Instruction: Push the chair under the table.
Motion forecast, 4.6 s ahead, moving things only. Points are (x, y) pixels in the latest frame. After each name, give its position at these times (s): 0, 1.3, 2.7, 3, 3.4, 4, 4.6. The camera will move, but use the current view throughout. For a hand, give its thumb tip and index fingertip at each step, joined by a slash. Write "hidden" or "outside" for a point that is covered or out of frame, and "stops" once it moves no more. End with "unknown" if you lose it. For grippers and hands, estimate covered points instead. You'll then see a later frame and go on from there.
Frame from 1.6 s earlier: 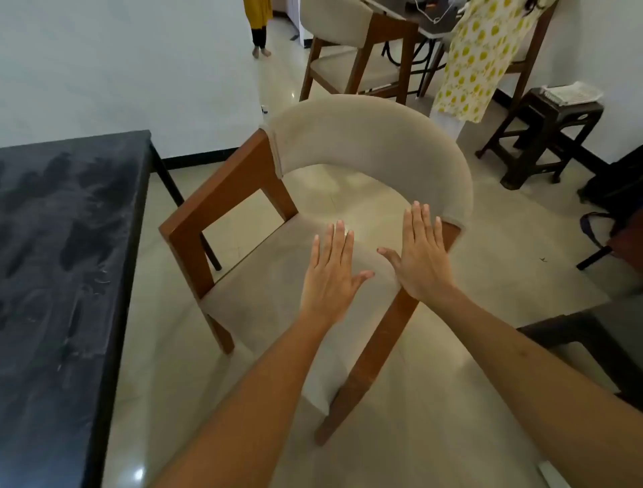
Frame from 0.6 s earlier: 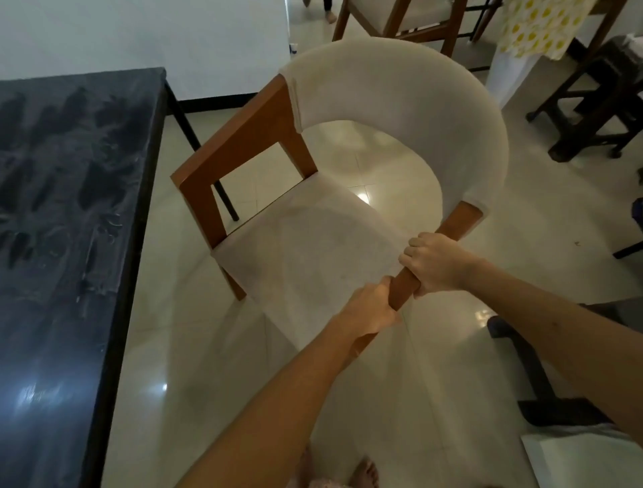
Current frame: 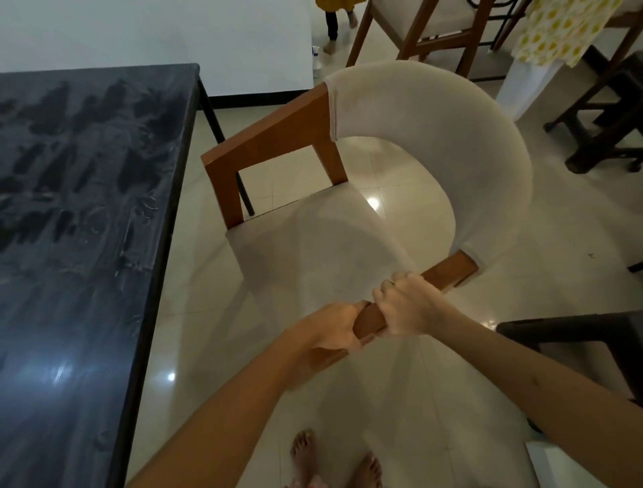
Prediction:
wooden armchair with beige upholstery: (337, 241) (319, 239) (339, 193) (344, 190) (344, 192) stops
left hand: (358, 350)/(368, 315) (240, 353)/(273, 317) (317, 298)/(327, 321) (315, 300)/(323, 326) (302, 309)/(309, 334) (285, 312)/(287, 342) (274, 313)/(277, 344)
right hand: (375, 338)/(395, 304) (289, 187)/(288, 170) (287, 120)/(296, 103) (288, 120)/(295, 103) (289, 125)/(297, 110) (280, 124)/(288, 110) (277, 128)/(287, 115)

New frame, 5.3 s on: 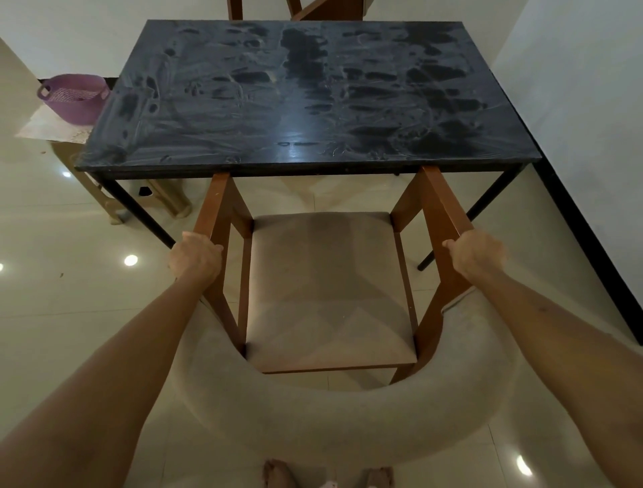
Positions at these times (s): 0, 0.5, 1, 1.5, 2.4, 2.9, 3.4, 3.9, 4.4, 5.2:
wooden armchair with beige upholstery: (329, 307) (357, 304) (357, 304) (357, 304) (357, 304) hidden hidden hidden hidden hidden
left hand: (216, 245)/(192, 248) (327, 224)/(300, 182) (532, 206)/(508, 157) (531, 157)/(511, 118) (532, 54)/(504, 33) (508, 14)/outside outside outside outside outside
right hand: (446, 241)/(471, 256) (446, 231)/(484, 189) (549, 207)/(600, 151) (538, 159)/(572, 113) (535, 59)/(550, 19) (519, 14)/outside outside outside outside outside

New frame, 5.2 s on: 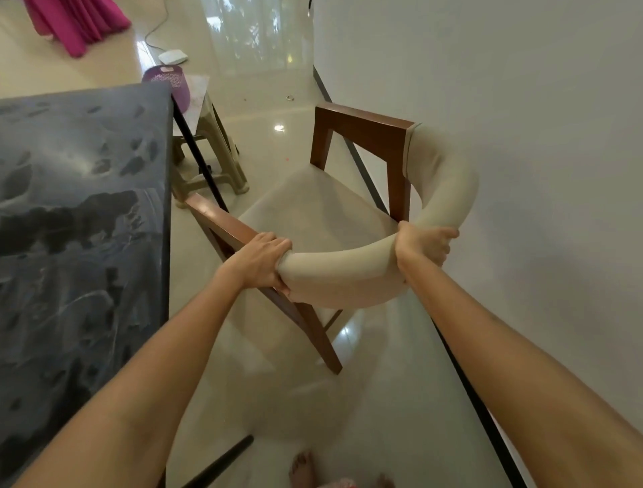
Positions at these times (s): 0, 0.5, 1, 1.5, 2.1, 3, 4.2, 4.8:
wooden armchair with beige upholstery: (321, 221) (324, 230) (326, 246) (318, 263) (341, 239) (343, 232) (304, 228) (295, 233)
left hand: (291, 295)/(289, 259) (312, 317)/(303, 276) (330, 338)/(314, 298) (356, 356)/(333, 317) (404, 315)/(370, 287) (357, 295)/(339, 271) (313, 299)/(289, 280) (327, 300)/(294, 285)
right hand: (405, 228)/(440, 235) (420, 228)/(457, 235) (431, 237)/(465, 239) (432, 232)/(466, 228) (457, 193)/(482, 187) (456, 190)/(488, 183) (398, 179)/(428, 168) (391, 172)/(418, 158)

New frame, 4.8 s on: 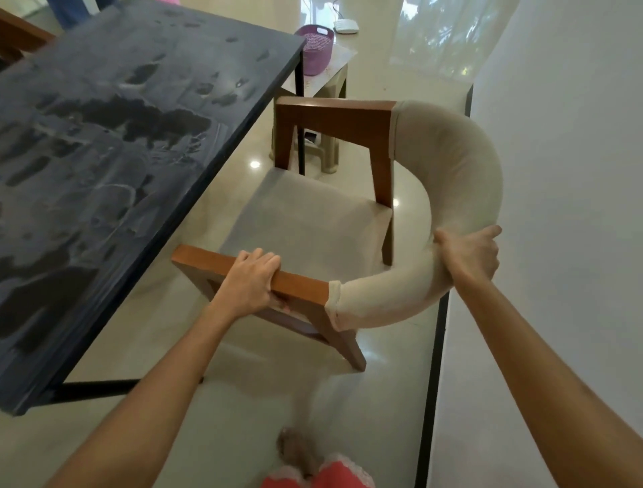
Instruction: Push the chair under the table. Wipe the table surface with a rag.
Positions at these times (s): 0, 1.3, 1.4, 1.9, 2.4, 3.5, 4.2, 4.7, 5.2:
wooden armchair with beige upholstery: (320, 233) (307, 252) (306, 254) (309, 252) (308, 255) (308, 252) (313, 236) (313, 235) (294, 229)
left hand: (291, 314)/(270, 280) (240, 293)/(211, 307) (235, 296)/(203, 308) (227, 294)/(200, 311) (222, 295)/(197, 315) (231, 292)/(236, 315) (239, 260)/(248, 277) (236, 263)/(247, 277) (290, 156)/(258, 152)
right hand: (440, 228)/(486, 231) (438, 184)/(462, 184) (437, 189)/(459, 192) (430, 187)/(468, 166) (385, 144)/(390, 121) (321, 135)/(326, 124) (326, 123)/(333, 111) (325, 122)/(329, 107) (316, 96)/(302, 70)

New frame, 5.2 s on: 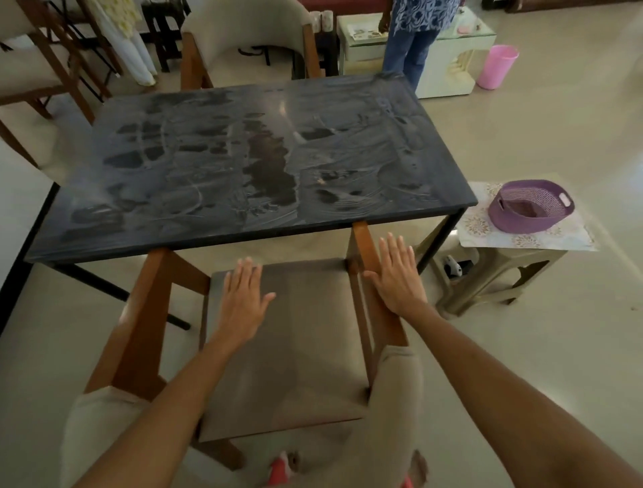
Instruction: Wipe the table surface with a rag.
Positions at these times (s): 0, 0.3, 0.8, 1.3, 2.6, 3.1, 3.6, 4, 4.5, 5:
red checkered rag: (524, 208) (524, 208) (524, 208) (524, 208) (524, 208) (524, 210) (535, 196) (559, 159) (537, 105) (446, 93)
left hand: (272, 292)/(256, 263) (404, 260)/(375, 230) (530, 236)/(500, 204) (565, 194)/(545, 165) (548, 177)/(544, 187) (513, 214)/(500, 212) (539, 198)/(531, 196) (562, 158)/(555, 155) (532, 105)/(526, 105) (446, 97)/(439, 102)
right hand: (365, 269)/(386, 236) (434, 255)/(455, 221) (528, 237)/(548, 207) (579, 187)/(587, 169) (557, 196)/(534, 186) (523, 199)/(505, 197) (538, 188)/(517, 189) (563, 155)/(540, 158) (535, 100)/(531, 100) (452, 89)/(440, 90)

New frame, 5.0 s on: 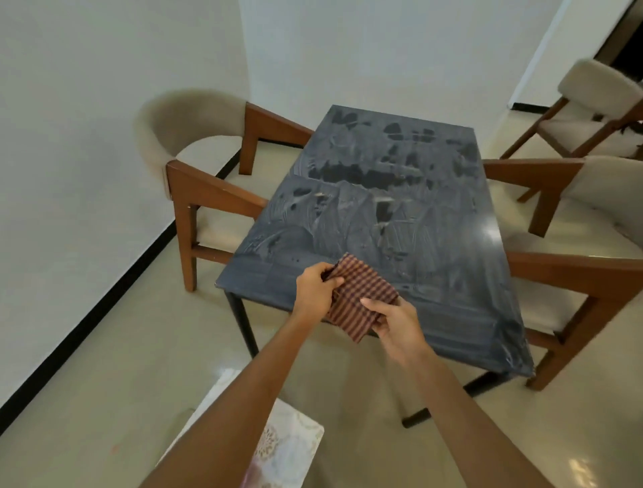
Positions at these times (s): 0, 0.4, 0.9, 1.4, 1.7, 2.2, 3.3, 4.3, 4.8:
red checkered rag: (358, 296) (349, 232) (343, 181) (336, 173) (336, 169) (303, 193) (304, 160) (336, 160) (329, 198)
left hand: (339, 277)/(339, 271) (335, 210)/(332, 211) (286, 201)/(278, 199) (290, 204)/(279, 205) (290, 203)/(277, 201) (289, 203)/(276, 203) (282, 202)/(276, 200) (288, 205)/(280, 206) (289, 202)/(279, 203)
right hand: (360, 304)/(366, 291) (358, 229)/(356, 223) (350, 179)/(349, 175) (337, 168)/(339, 161) (325, 170)/(326, 164) (305, 197)/(296, 188) (301, 160)/(297, 152) (332, 164)/(327, 155) (331, 205)/(320, 196)

